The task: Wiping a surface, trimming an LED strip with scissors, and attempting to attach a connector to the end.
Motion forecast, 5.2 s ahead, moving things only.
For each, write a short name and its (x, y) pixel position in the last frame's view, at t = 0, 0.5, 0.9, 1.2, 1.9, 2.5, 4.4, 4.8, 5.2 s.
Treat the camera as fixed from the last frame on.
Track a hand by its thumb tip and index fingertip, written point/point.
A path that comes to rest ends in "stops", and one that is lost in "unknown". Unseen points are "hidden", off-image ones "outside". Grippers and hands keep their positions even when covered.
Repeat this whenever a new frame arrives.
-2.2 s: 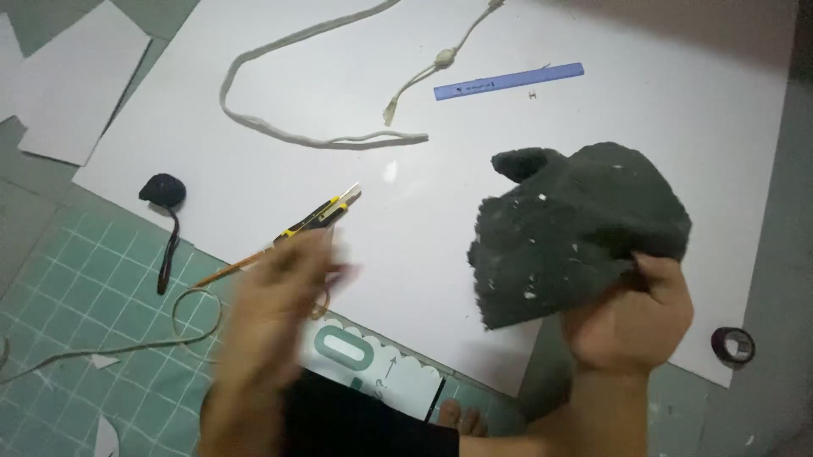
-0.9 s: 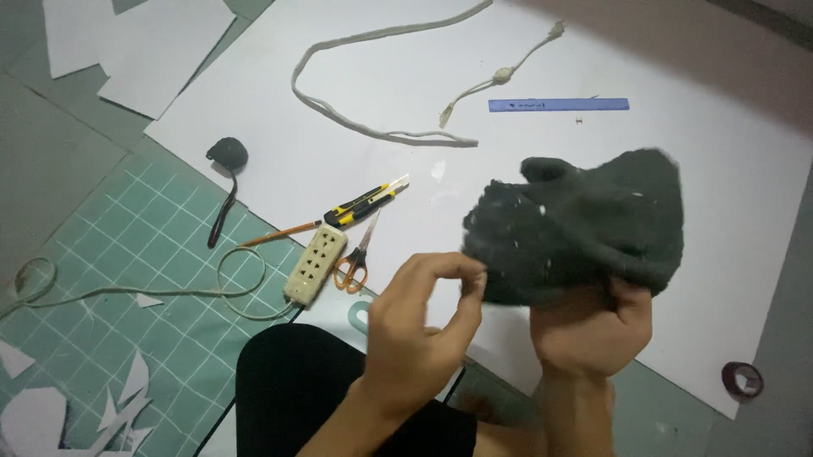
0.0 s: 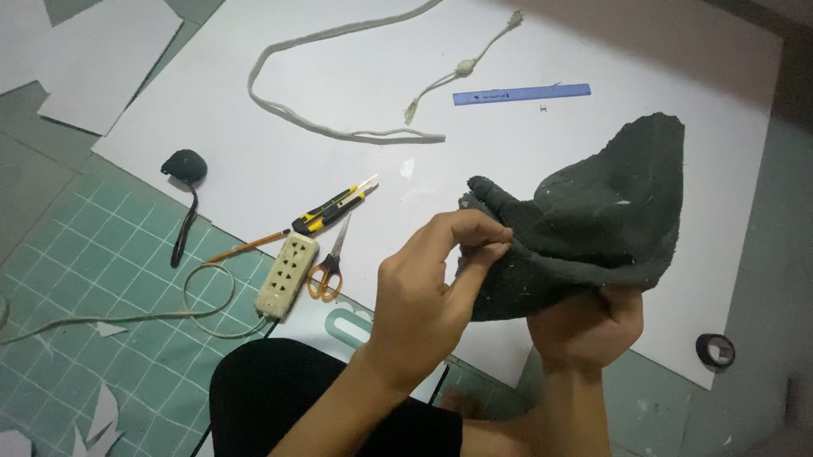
dark grey cloth: (584, 228) (562, 236) (493, 252) (489, 230) (504, 229) (513, 236) hidden (697, 259) (697, 259)
left hand: (498, 251)/(496, 233) (328, 262)/(322, 234) (289, 274)/(276, 243) (456, 265)/(450, 237) (464, 270)/(452, 268) (477, 283)/(467, 265) (189, 249)/(182, 243) (315, 155)/(309, 159) (347, 164)/(347, 158)
right hand: (612, 266)/(600, 219) (594, 278)/(580, 234) (539, 294)/(529, 258) (520, 311)/(511, 279) (445, 312)/(439, 259) (508, 327)/(498, 247) unknown

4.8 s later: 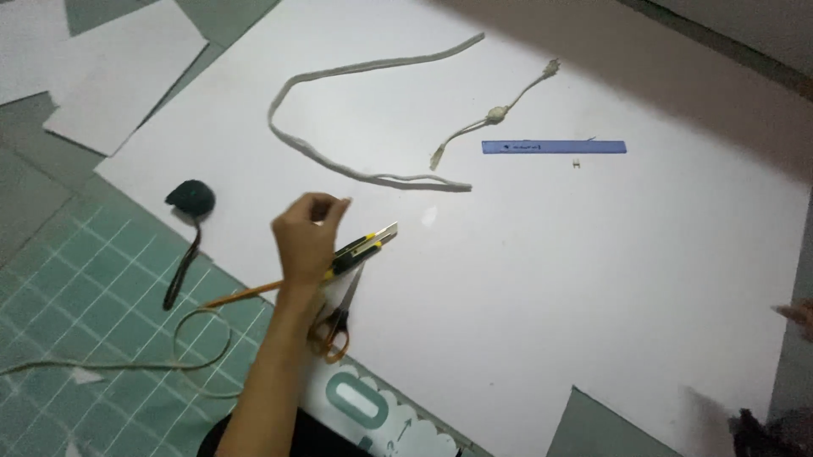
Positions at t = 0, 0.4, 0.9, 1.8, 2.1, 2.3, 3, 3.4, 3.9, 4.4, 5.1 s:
white LED strip: (278, 98) (278, 98) (294, 97) (424, 163) (427, 166) (421, 161) (459, 178) (439, 213) (427, 174) (441, 188) (458, 199)
small two-pin connector: (575, 164) (575, 164) (575, 164) (575, 164) (575, 164) (575, 164) (575, 164) (575, 164) (575, 164) (631, 175) (622, 167)
left hand: (346, 205)/(338, 208) (377, 215)/(378, 209) (378, 213)/(377, 218) (474, 277)/(484, 282) (475, 276)/(486, 292) (469, 264)/(484, 280) (486, 284)/(510, 292) (394, 241)/(422, 241) (431, 245)/(460, 250) (417, 249)/(447, 252) (470, 279)/(508, 300)
right hand: (767, 305)/(762, 306) (584, 222)/(583, 216) (456, 206)/(454, 197) (566, 317)/(581, 282) (569, 316)/(577, 283) (602, 298)/(600, 282) (553, 293)/(552, 288) (622, 197)/(626, 213) (613, 206)/(614, 205) (630, 205)/(639, 194) (602, 242)/(598, 230)

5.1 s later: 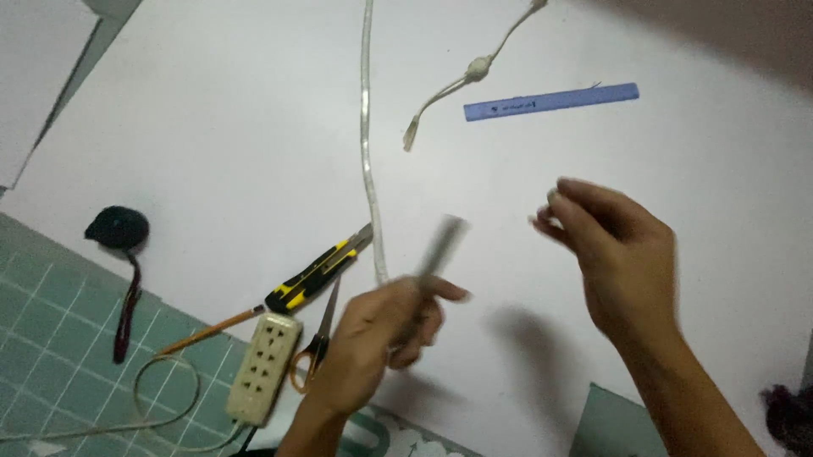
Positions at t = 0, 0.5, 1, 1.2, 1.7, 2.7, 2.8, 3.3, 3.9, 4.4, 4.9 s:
white LED strip: (370, 190) (391, 251) (399, 250) (410, 246) (390, 249) (492, 305) (501, 312) (540, 356) (449, 444) (491, 444) (503, 444)
small two-pin connector: (553, 194) (696, 456) (668, 386) (669, 371) hidden hidden hidden hidden hidden (565, 373) (554, 378)
left hand: (406, 285)/(457, 299) (482, 359)/(513, 330) (488, 371)/(499, 332) (492, 375)/(501, 357) (531, 356)/(552, 340) (422, 248)/(400, 230) (423, 243)/(423, 219) (548, 378)/(557, 362) (367, 225)/(382, 213) (452, 295)/(477, 258) (490, 373)/(510, 350)
right hand: (564, 208)/(560, 191) (635, 320)/(627, 297) (685, 340)/(650, 310) (679, 342)/(648, 314) (642, 283)/(619, 269) (802, 339)/(796, 340) (776, 355)/(767, 325) (486, 288)/(468, 282) outside (584, 306)/(560, 303) (575, 322)/(549, 315)

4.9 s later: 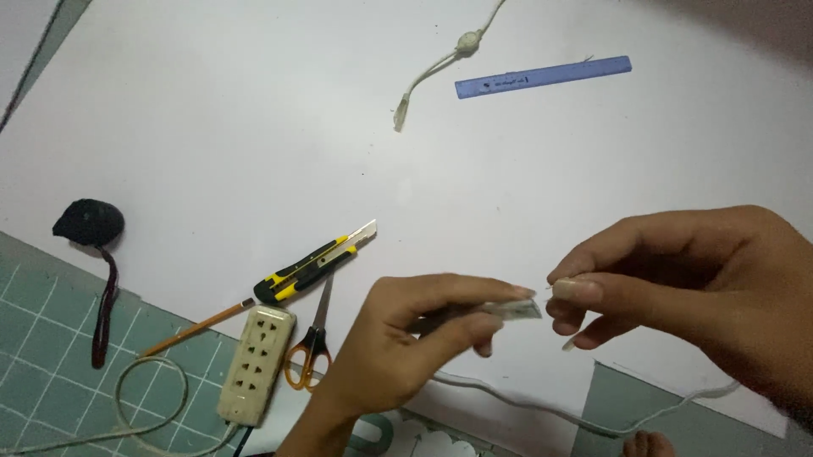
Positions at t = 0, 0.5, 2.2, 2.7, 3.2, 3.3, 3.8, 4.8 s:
white LED strip: (508, 399) (511, 386) (510, 386) (507, 386) (525, 384) (523, 385) (515, 388) (504, 394)
small two-pin connector: (551, 287) (545, 300) hidden hidden (545, 281) (542, 276) (534, 274) (549, 273)
left hand: (491, 328)/(511, 303) (500, 325)/(520, 303) (494, 327)/(519, 297) (499, 319)/(520, 286) (505, 302)/(519, 265) (504, 300)/(522, 261) (507, 300)/(515, 254) (509, 307)/(511, 262)
right hand: (577, 271)/(550, 269) (585, 290)/(559, 297) unknown

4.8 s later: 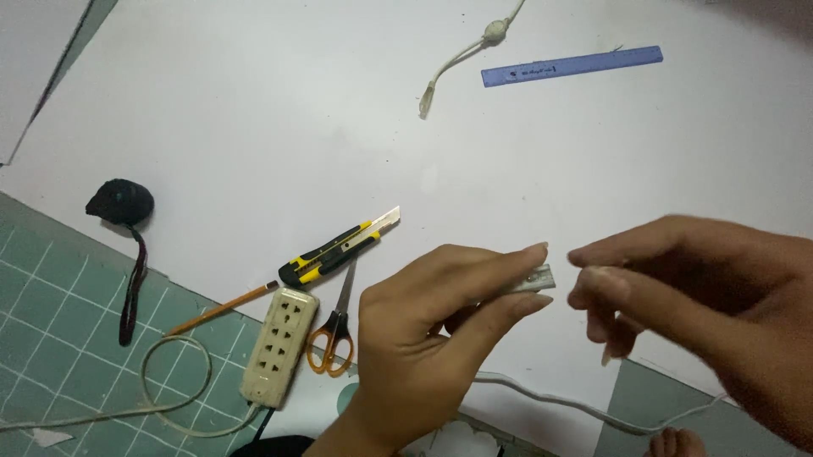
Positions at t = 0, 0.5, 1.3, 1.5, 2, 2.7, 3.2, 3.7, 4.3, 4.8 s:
white LED strip: (527, 392) (471, 386) (433, 385) (444, 384) (485, 400) (487, 408) (484, 403) (490, 402) (486, 399) (493, 396)
small two-pin connector: (578, 269) (390, 264) (413, 225) (418, 215) (517, 282) (520, 292) (511, 299) (507, 301) (509, 296) (518, 290)
left hand: (533, 304)/(538, 257) (409, 217)/(406, 196) (365, 197)/(367, 181) (405, 221)/(405, 194) (493, 292)/(493, 255) (497, 301)/(501, 265) (494, 307)/(500, 268) (491, 312)/(503, 271) (490, 297)/(501, 260) (497, 295)/(503, 254)
right hand: (610, 285)/(586, 265) (505, 270)/(503, 269) (387, 246)/(379, 231) (437, 222)/(430, 211) (562, 258)/(537, 253) (563, 262)/(546, 272) (552, 273)/(544, 279) (551, 293)/(542, 284) (551, 277)/(539, 277) (560, 269)/(546, 273)

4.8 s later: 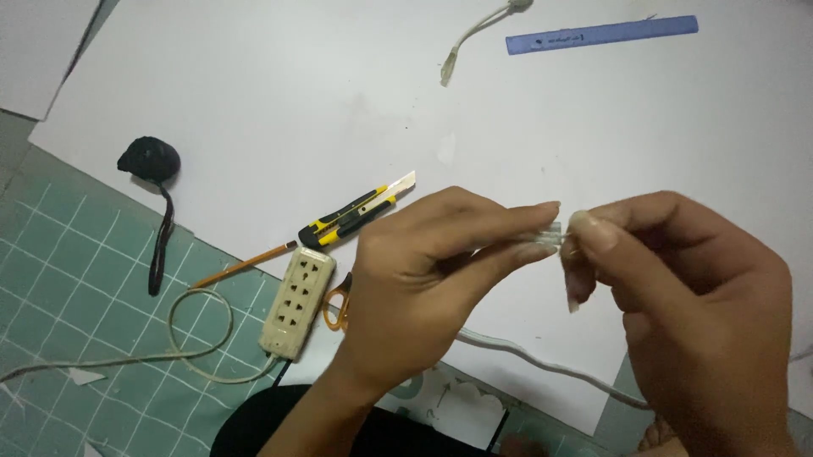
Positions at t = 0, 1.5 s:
small two-pin connector: (568, 240) (629, 243)
left hand: (534, 255)/(545, 212) (557, 273)/(563, 222)
right hand: (600, 234)/(583, 239) (640, 250)/(623, 235)

